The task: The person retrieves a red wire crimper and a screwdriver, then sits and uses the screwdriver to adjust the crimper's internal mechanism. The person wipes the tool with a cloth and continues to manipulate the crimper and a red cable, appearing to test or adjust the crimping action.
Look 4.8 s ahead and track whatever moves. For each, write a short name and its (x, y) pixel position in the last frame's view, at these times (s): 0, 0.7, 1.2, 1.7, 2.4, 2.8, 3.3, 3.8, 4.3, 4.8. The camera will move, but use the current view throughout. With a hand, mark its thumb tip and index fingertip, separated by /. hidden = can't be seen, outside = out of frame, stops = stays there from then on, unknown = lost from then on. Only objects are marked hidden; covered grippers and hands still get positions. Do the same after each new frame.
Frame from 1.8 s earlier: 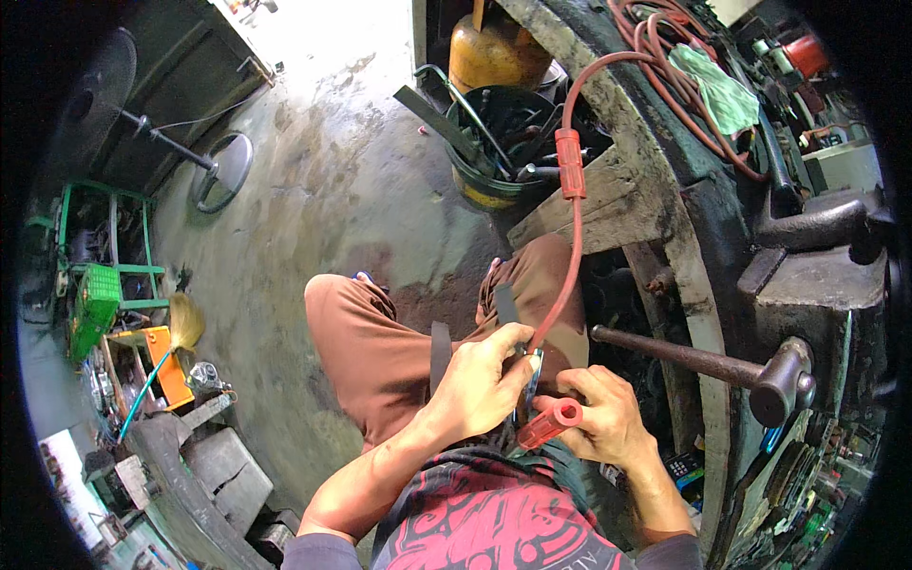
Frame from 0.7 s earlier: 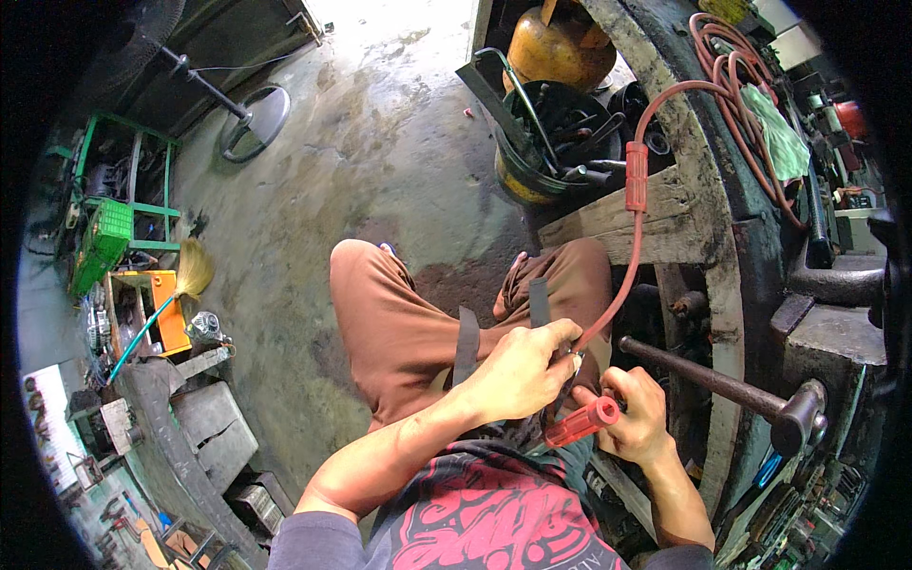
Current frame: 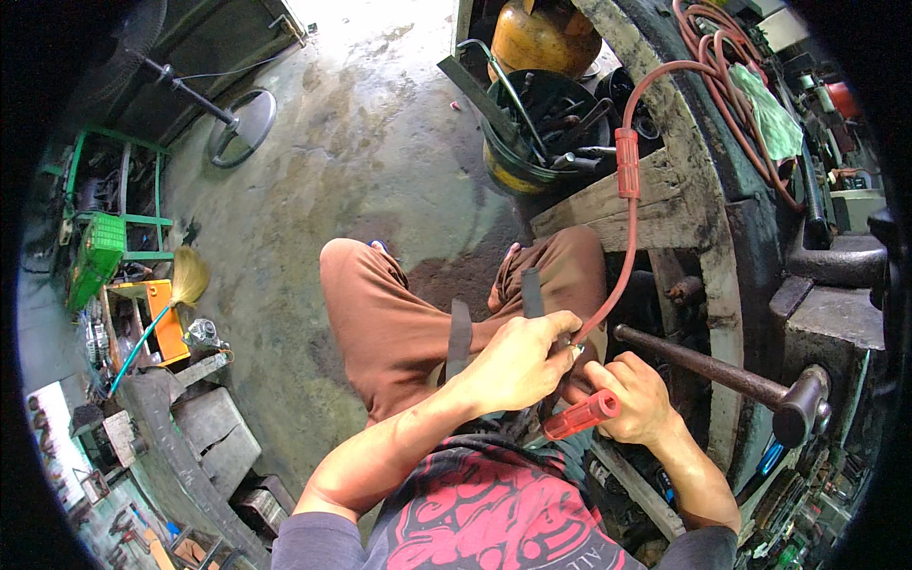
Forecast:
right hand: (585, 405)/(571, 383) (587, 411)/(559, 392) (579, 409)/(553, 392) (576, 407)/(560, 392) (572, 404)/(571, 389) (582, 409)/(577, 395) (579, 407)/(570, 394) (573, 400)/(575, 388) (578, 397)/(575, 373) (566, 394)/(576, 372)

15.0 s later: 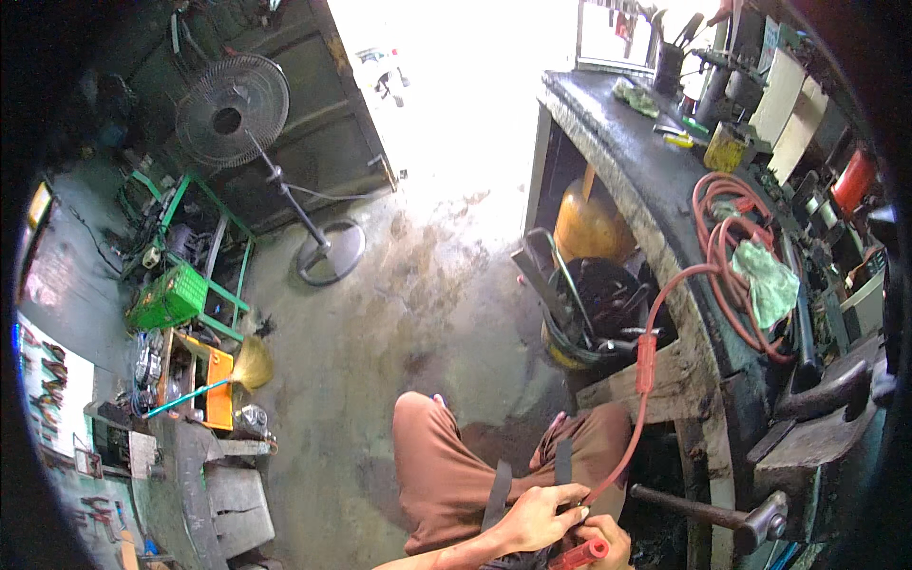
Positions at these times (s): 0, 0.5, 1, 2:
right hand: (569, 549)/(577, 531) (571, 549)/(574, 532) (560, 546)/(569, 527) (554, 559)/(567, 532)

